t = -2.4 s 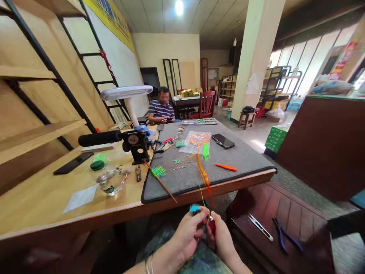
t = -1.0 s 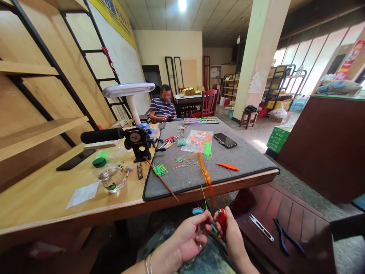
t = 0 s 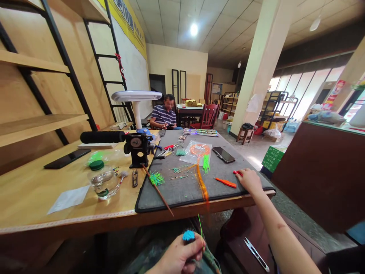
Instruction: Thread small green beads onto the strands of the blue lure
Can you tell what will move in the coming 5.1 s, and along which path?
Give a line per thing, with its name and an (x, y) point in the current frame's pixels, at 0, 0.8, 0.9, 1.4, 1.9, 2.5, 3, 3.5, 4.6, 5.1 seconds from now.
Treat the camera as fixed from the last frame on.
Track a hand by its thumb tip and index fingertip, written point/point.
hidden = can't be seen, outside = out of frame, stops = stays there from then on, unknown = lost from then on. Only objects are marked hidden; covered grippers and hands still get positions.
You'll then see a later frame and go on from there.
blue-tipped lure bundle with strands: (189, 237) (180, 241) (180, 240) (178, 235) (197, 230) (189, 201) (189, 200) (187, 199) (184, 192) (184, 192)
left hand: (203, 238)/(202, 247) (197, 240)/(198, 250) (196, 239)/(196, 248) (195, 232)/(192, 240) (205, 227)/(207, 231) (202, 201)/(202, 207) (201, 198)/(199, 204) (200, 198)/(200, 203) (196, 190)/(197, 196) (195, 189)/(197, 195)
right hand: (237, 173)/(237, 173) (198, 185)/(199, 188) (199, 186)/(199, 190) (196, 211)/(201, 216) (206, 221)/(211, 228) (210, 201)/(208, 203) (201, 199)/(202, 200) (204, 198)/(205, 204) (196, 198)/(197, 208) (195, 198)/(197, 207)

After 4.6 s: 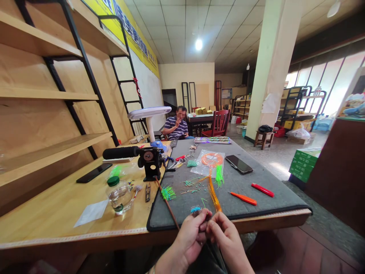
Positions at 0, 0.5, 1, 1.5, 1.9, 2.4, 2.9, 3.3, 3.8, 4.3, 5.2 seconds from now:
blue-tipped lure bundle with strands: (196, 210) (196, 210) (196, 210) (196, 211) (196, 212) (197, 210) (199, 204) (197, 194) (194, 189) (193, 186) (195, 186)
left hand: (208, 208)/(210, 215) (208, 207)/(210, 214) (208, 209)/(210, 215) (208, 209)/(210, 215) (209, 210)/(210, 216) (211, 207)/(210, 211) (212, 200)/(212, 204) (210, 191)/(209, 196) (206, 186)/(205, 190) stops
right hand: (208, 219)/(211, 230) (208, 219)/(210, 230) (208, 219)/(211, 229) (208, 219)/(210, 229) (208, 217)/(210, 226) (212, 219)/(210, 217) (212, 213)/(209, 212) (207, 201)/(206, 206) (203, 196)/(203, 200) (201, 196)/(201, 195) (203, 195)/(203, 195)

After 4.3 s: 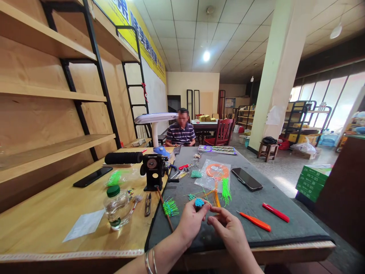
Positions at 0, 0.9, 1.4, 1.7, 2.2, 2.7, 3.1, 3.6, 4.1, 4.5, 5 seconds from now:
blue-tipped lure bundle with strands: (199, 203) (201, 202) (203, 202) (205, 204) (205, 202) (207, 202) (210, 208) (216, 221) (216, 224) (215, 224) (234, 239)
left hand: (213, 203)/(210, 206) (214, 202)/(211, 205) (215, 202)/(213, 206) (216, 204)/(214, 208) (217, 202)/(215, 206) (218, 202)/(217, 207) (218, 209)/(218, 211) (209, 224)/(220, 227) (209, 225)/(219, 229) (209, 224)/(218, 229) (233, 233)/(241, 232)
right hand: (208, 215)/(207, 214) (209, 214)/(209, 214) (211, 216)/(211, 214) (211, 212)/(214, 220) (213, 212)/(213, 218) (215, 212)/(217, 218) (223, 204)/(220, 204) (230, 197)/(229, 203) (234, 201)/(229, 203) (237, 205)/(228, 203) (240, 223)/(229, 213)

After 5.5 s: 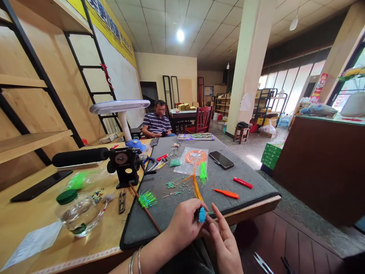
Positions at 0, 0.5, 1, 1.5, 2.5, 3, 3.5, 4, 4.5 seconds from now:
blue-tipped lure bundle with strands: (202, 215) (202, 218) (204, 220) (204, 219) (197, 197) (201, 195) stops
red lighter: (243, 183) (243, 183) (243, 183) (243, 183) (237, 180) (214, 197) (213, 198) (213, 198) (223, 194)
left hand: (204, 215)/(209, 214) (204, 219)/(208, 217) (206, 220)/(210, 218) (205, 218)/(209, 218) (199, 196)/(203, 197) (200, 195)/(207, 193) stops
right hand: (213, 224)/(212, 205) (213, 231)/(214, 209) (211, 232)/(212, 209) (211, 231)/(211, 210) (234, 181)/(231, 184) (213, 184)/(212, 201) (213, 186)/(210, 203) (212, 186)/(210, 203) (225, 180)/(220, 195)

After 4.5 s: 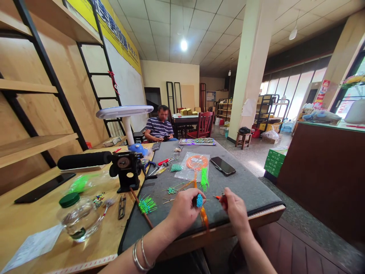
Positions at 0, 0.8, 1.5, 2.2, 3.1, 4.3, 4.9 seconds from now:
blue-tipped lure bundle with strands: (199, 201) (194, 203) (189, 201) (183, 194) (186, 197) (185, 198) (181, 200)
red lighter: (224, 201) (245, 193) stops
left hand: (203, 201)/(206, 202) (204, 205)/(203, 207) (202, 203)/(199, 206) (187, 201)/(190, 204) (194, 198)/(192, 204) (194, 198)/(190, 208) (196, 200)/(194, 206)
right hand: (226, 187)/(221, 203) (204, 204)/(203, 202) (208, 202)/(206, 197) (199, 195)/(200, 201) (193, 199)/(196, 204) (193, 204)/(195, 198) (195, 203)/(194, 200)

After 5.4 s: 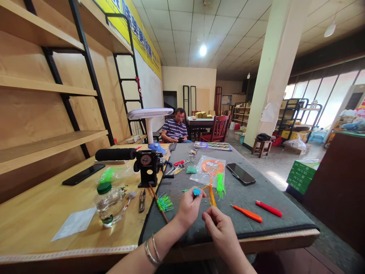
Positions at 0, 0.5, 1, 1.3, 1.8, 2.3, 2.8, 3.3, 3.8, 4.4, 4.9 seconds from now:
blue-tipped lure bundle with strands: (196, 193) (192, 192) (194, 190) (192, 179) (188, 174) (190, 183) (187, 182) (186, 180) (184, 180) (200, 189) (203, 197)
left hand: (204, 191)/(205, 196) (204, 193)/(204, 197) (208, 193)/(204, 196) (204, 181)/(201, 182) (200, 176)/(197, 178) (202, 184)/(197, 190) (199, 178)/(199, 187) (200, 181)/(196, 186) (198, 178)/(195, 184) (210, 192)/(209, 197) (206, 203)/(205, 203)
right hand: (202, 214)/(207, 226) (208, 208)/(207, 217) (205, 198)/(203, 204) (204, 194)/(202, 200) (204, 200)/(202, 207) (206, 198)/(204, 205) (205, 198)/(203, 204) (203, 199)/(202, 207) (203, 201)/(202, 209) (211, 200)/(214, 207) (215, 203)/(218, 211)

